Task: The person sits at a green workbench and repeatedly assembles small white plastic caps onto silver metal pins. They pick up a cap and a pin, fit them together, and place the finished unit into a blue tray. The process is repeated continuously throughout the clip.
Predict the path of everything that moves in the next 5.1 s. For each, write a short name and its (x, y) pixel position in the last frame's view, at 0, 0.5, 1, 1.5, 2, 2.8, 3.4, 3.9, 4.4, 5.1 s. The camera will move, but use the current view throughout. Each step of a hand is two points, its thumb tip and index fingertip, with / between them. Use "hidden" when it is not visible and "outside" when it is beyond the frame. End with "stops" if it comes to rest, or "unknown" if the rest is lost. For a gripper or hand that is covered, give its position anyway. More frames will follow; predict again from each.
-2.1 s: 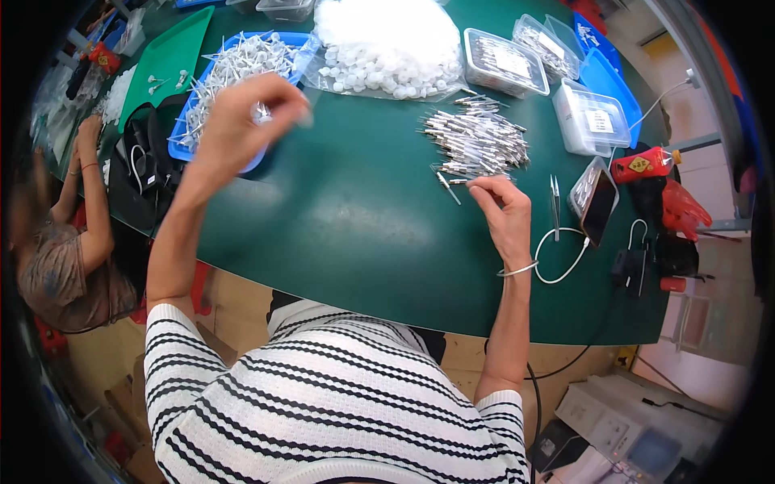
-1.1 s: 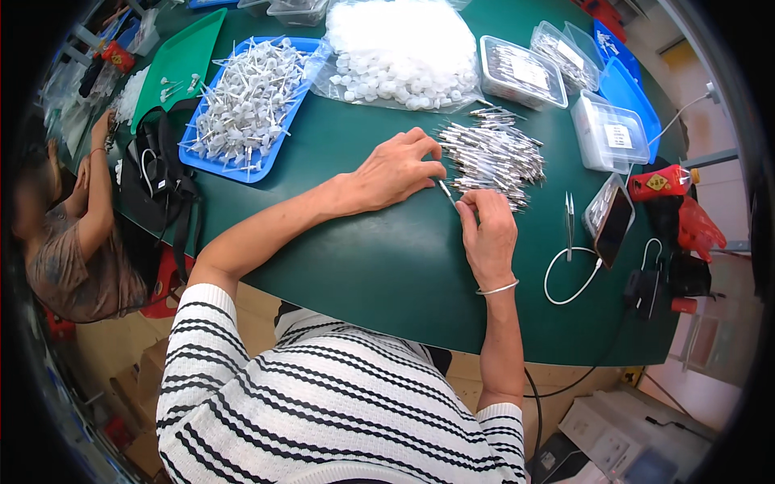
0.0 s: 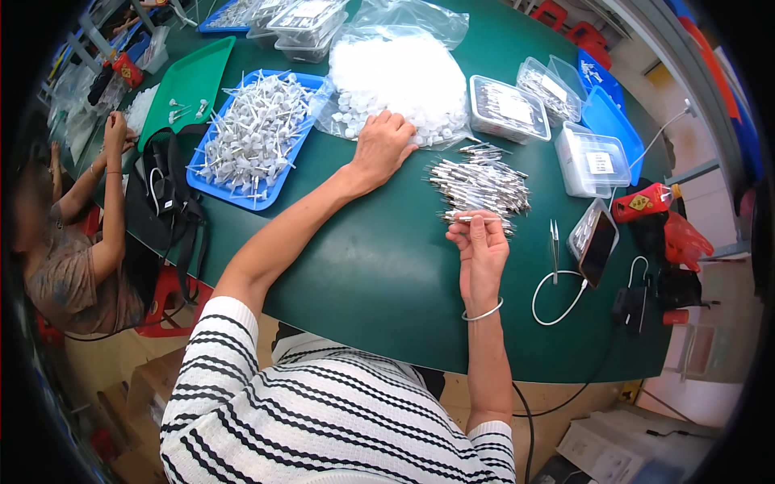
silver metal pin: (475, 218) (455, 219) (441, 216) (438, 220) (443, 223) (439, 226) stops
white plastic cap: hidden (395, 210) (409, 220) (409, 222) (406, 226) (408, 230) stops
left hand: (413, 145)/(411, 135) (395, 209)/(393, 207) (400, 216)/(413, 210) (403, 226)/(417, 219) (397, 217)/(412, 218) (399, 219)/(411, 221) unknown
right hand: (478, 218)/(471, 212) (454, 220)/(452, 210) (442, 218)/(439, 212) (438, 224)/(433, 217) (435, 229)/(438, 219) (424, 231)/(428, 225) stops

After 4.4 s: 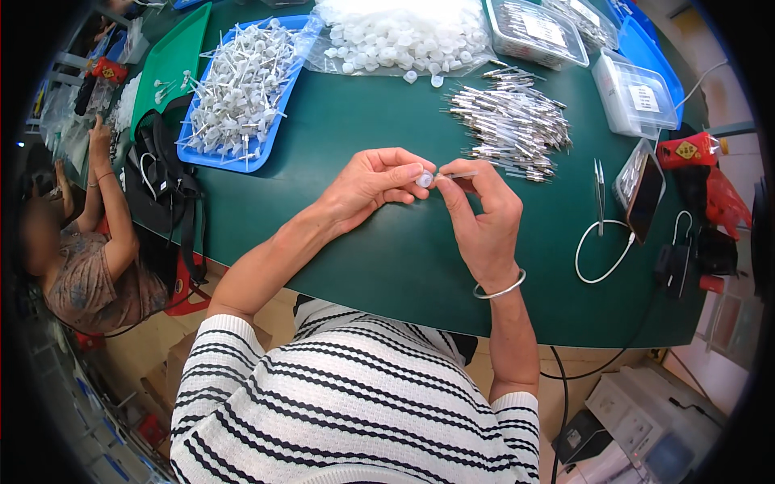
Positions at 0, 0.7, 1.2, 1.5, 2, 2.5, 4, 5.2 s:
silver metal pin: (458, 175) (456, 175) (459, 177) (456, 175) (458, 177) (456, 176) (447, 181) (439, 183)
right hand: (441, 180)/(447, 173) (442, 180)/(449, 173) (442, 181)/(449, 174) (440, 180)/(446, 174) (442, 181)/(449, 174) (440, 180)/(447, 175) (433, 182)/(436, 171) (436, 185)/(445, 188)

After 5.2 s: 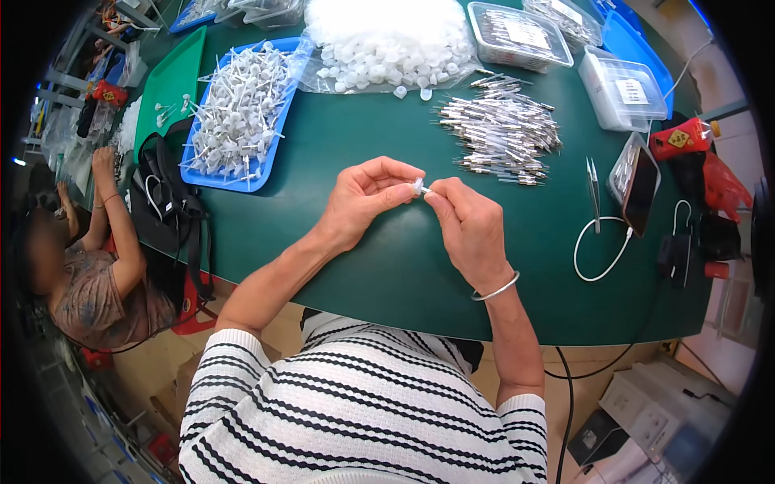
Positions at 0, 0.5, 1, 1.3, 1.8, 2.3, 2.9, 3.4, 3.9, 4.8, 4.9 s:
silver metal pin: (432, 194) (428, 195) (429, 195) (426, 200) (424, 215) (268, 133) hidden hidden hidden hidden hidden
white plastic cap: (419, 186) (419, 188) (423, 191) (421, 202) (420, 225) (290, 133) hidden hidden hidden hidden hidden
silver metal pin: hidden hidden hidden hidden hidden hidden (475, 174) (512, 167) (453, 168) (470, 173) (471, 175)
white plastic cap: (425, 94) (425, 94) (425, 94) (425, 94) (425, 94) (425, 94) (425, 94) (412, 116) (421, 177) stops
left hand: (409, 190)/(416, 176) (411, 194)/(414, 177) (408, 202)/(412, 184) (404, 203)/(411, 191) (421, 221)/(420, 213) (278, 124)/(280, 122) (383, 104)/(389, 94) (404, 114)/(402, 111) (415, 168)/(426, 165) (408, 166)/(427, 162) (408, 166)/(426, 164)
right hand: (429, 195)/(438, 198) (423, 193)/(431, 197) (427, 195)/(417, 194) (424, 203)/(415, 203) (425, 220)/(414, 223) (505, 190)/(503, 184) (476, 178)/(479, 172) (507, 167)/(499, 151) (452, 171)/(441, 161) (461, 175)/(459, 167) (459, 178)/(459, 167)

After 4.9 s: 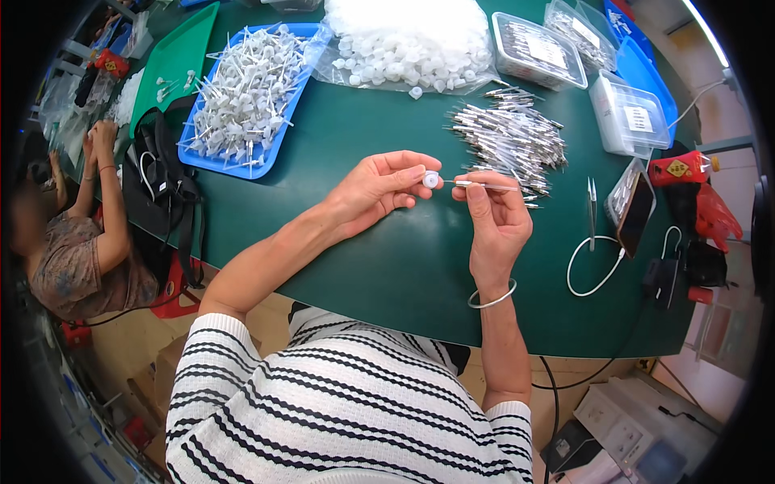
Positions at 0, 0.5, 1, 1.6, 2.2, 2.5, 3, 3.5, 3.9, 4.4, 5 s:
silver metal pin: (483, 185) (475, 190) (474, 191) (469, 192) (466, 193) (462, 195) (464, 191) (463, 192) stops
right hand: (471, 187)/(472, 176) (457, 190)/(463, 183) (455, 191)/(462, 184) (452, 193)/(459, 184) (450, 194)/(456, 186) stops

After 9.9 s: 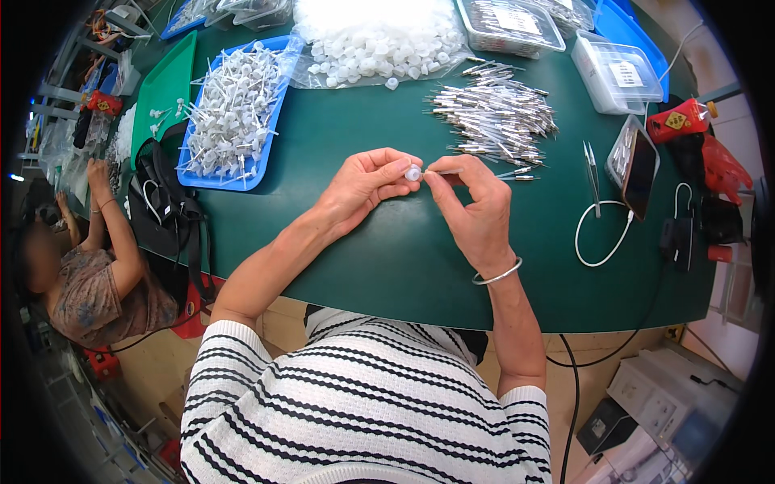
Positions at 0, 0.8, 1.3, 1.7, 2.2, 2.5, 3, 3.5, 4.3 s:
silver metal pin: (443, 172) (440, 172) (431, 173) (435, 174) (435, 178) (433, 178) (422, 177) (428, 180) (429, 186)
white plastic cap: (413, 173) (413, 172) (412, 164) (414, 167) (415, 171) (414, 170) (411, 173) (418, 174) (424, 194)
left hand: (404, 159)/(416, 164) (406, 160)/(415, 163) (403, 161)/(412, 148) (409, 175)/(417, 152) (409, 178)/(413, 160) (409, 178)/(410, 162) (406, 180)/(405, 167) (416, 187)/(418, 167) (421, 188)/(420, 178)
right hand: (432, 177)/(436, 171) (427, 176)/(433, 169) (431, 179)/(430, 172) (433, 180)/(436, 173) (434, 184)/(437, 178) (431, 181)/(434, 176) (421, 179)/(424, 172) (426, 184)/(418, 179) (440, 193)/(425, 197)

